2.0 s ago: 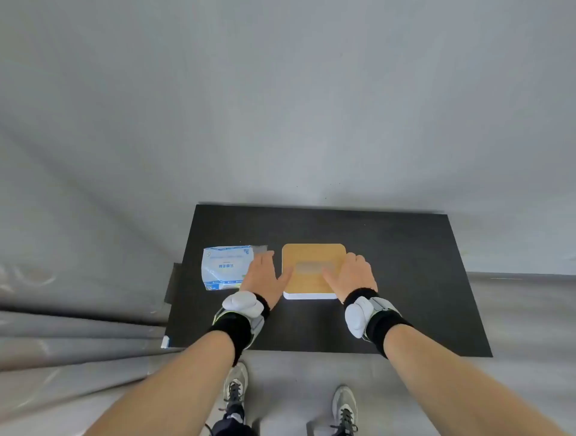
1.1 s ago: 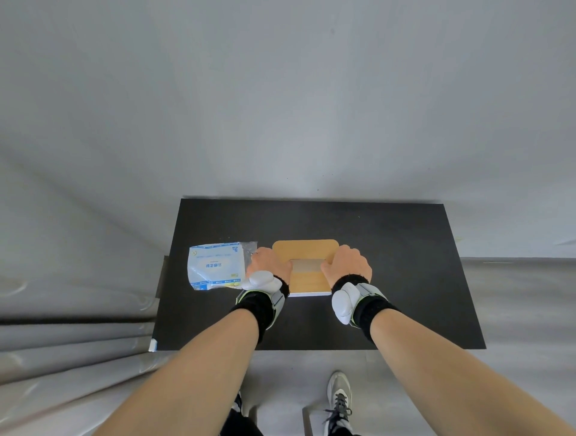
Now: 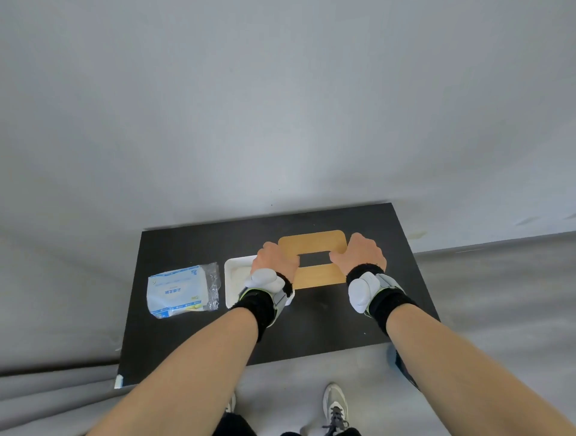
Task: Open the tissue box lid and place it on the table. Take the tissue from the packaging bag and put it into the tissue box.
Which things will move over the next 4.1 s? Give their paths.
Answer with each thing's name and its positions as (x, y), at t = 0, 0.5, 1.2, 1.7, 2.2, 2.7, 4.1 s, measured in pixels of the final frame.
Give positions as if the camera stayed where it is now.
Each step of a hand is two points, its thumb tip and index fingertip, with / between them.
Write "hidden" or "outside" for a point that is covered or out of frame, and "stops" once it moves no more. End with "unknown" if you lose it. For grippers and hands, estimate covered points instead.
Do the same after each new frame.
wooden slotted tissue box lid: (313, 259) (341, 274) (338, 279) stops
blue and white plastic tissue bag: (182, 290) (182, 290) (182, 290) (182, 290) (182, 290) (182, 290) (170, 297)
left hand: (293, 257)/(277, 257) (319, 271)/(309, 272) (323, 276)/(308, 274) (326, 256)/(319, 260) (245, 237)/(239, 246) (140, 277)/(138, 283) (132, 301)/(136, 305)
right hand: (338, 253)/(351, 248) (361, 268)/(372, 265) (355, 274)/(367, 275) (352, 257)/(361, 259) (281, 240)/(290, 241) (199, 272)/(204, 276) (198, 297)/(201, 293)

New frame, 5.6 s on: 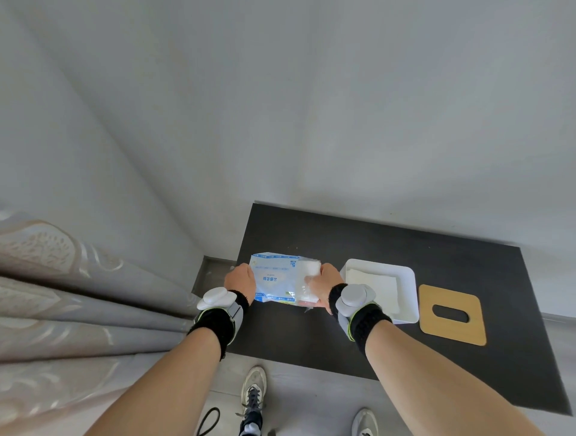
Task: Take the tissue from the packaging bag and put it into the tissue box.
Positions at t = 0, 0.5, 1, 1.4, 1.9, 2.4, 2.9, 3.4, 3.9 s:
stack of white tissues: (304, 280) (325, 280) (374, 284) (422, 286) (447, 294) (423, 298) (414, 318) (410, 331) (405, 348)
left hand: (246, 268)/(246, 275) (245, 272)/(240, 274) (288, 244)/(276, 236) (373, 240)/(365, 268) (392, 266)/(382, 271) (371, 270)/(360, 270) (370, 279)/(359, 267) (364, 285)/(359, 274) (360, 282)/(358, 273)
right hand: (306, 282)/(308, 274) (335, 280)/(336, 274) (382, 284)/(377, 279) (409, 278)/(403, 269) (434, 278)/(424, 289) (417, 280)/(430, 294) (412, 292)/(420, 293) (402, 295)/(410, 290) (394, 297)/(411, 300)

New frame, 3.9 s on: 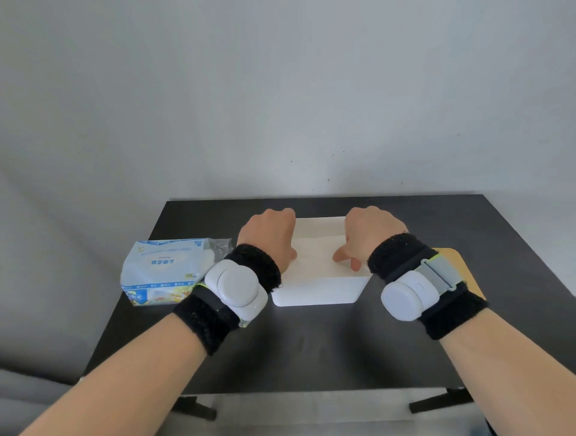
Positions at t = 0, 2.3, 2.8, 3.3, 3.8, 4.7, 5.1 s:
blue and white plastic tissue bag: (171, 271) (170, 283) (167, 285) (162, 279) (166, 269) (151, 313) (151, 313)
stack of white tissues: (317, 257) (303, 290) stops
stack of white tissues: hidden hidden hidden (149, 322) (163, 317) (242, 293) (308, 283)
left hand: (289, 246)/(283, 231) (123, 261)/(123, 275) (122, 256)/(121, 279) (118, 255)/(129, 274) (117, 269)/(123, 276) (241, 218)/(231, 214) (282, 214)/(259, 199)
right hand: (339, 256)/(357, 249) (205, 274)/(212, 265) (201, 282)/(205, 271) (195, 273)/(204, 258) (235, 235)/(237, 217) (285, 221)/(286, 207) (335, 221)/(347, 227)

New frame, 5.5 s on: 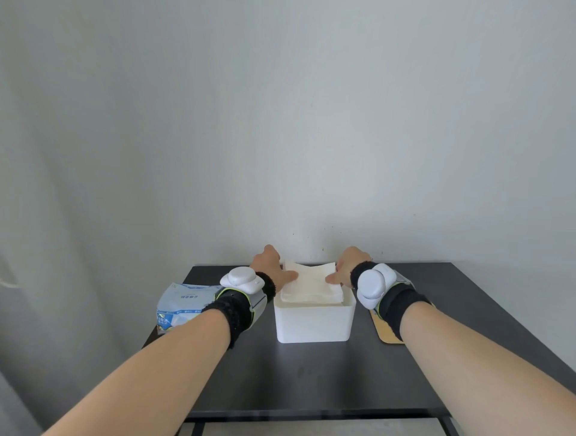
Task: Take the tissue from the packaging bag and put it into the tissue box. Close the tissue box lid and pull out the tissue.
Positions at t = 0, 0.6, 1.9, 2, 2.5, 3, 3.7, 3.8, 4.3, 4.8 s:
wooden slotted tissue box lid: (387, 330) (387, 330) (387, 330) (387, 330) (387, 330) (387, 330) (427, 314) (427, 314) (427, 318) (424, 289)
stack of white tissues: (311, 283) (310, 289) (310, 289) (311, 289) (322, 291) (322, 291) (322, 291) (322, 291) (322, 291) hidden
left hand: (298, 274)/(276, 262) (297, 288)/(278, 269) (296, 285)/(292, 289) (297, 281)/(291, 284) (358, 265)/(330, 238) (408, 335)/(388, 293) (400, 353)/(384, 311) (400, 353)/(382, 315) (399, 348)/(387, 310) (387, 318)/(381, 282)
right hand: (329, 278)/(345, 277) (329, 290)/(335, 279) (326, 292)/(326, 291) (326, 287)/(326, 289) (375, 272)/(378, 251) (443, 339)/(415, 281) (442, 352)/(411, 302) (442, 348)/(416, 306) (444, 357)/(413, 305) (434, 327)/(424, 289)

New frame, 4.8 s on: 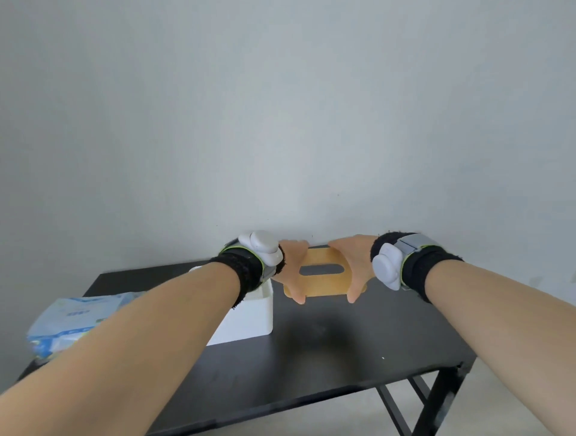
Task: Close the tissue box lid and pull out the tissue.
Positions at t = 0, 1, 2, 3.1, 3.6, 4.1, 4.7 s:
wooden slotted tissue box lid: (322, 270) (224, 273) (223, 275) (226, 281) stops
left hand: (303, 302)/(300, 265) (203, 311)/(210, 268) (200, 312)/(208, 272) (204, 313)/(204, 279) unknown
right hand: (348, 304)/(341, 268) (253, 304)/(257, 265) (250, 306)/(246, 272) (250, 309)/(251, 274) unknown

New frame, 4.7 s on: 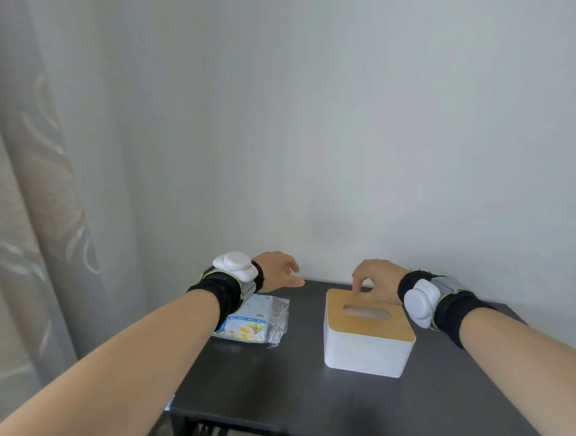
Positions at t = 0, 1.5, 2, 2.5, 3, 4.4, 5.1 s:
left hand: (304, 280)/(296, 270) (363, 346)/(351, 294) (359, 344)/(354, 294) (360, 346)/(350, 296) (376, 308)/(352, 297) (359, 295)/(356, 297) (355, 298)/(355, 296)
right hand: (355, 296)/(355, 295) (365, 298)/(365, 306) (363, 312)/(350, 318) (364, 303)/(359, 306) (366, 295)/(363, 298) (364, 308)/(373, 296) (384, 300)/(380, 302)

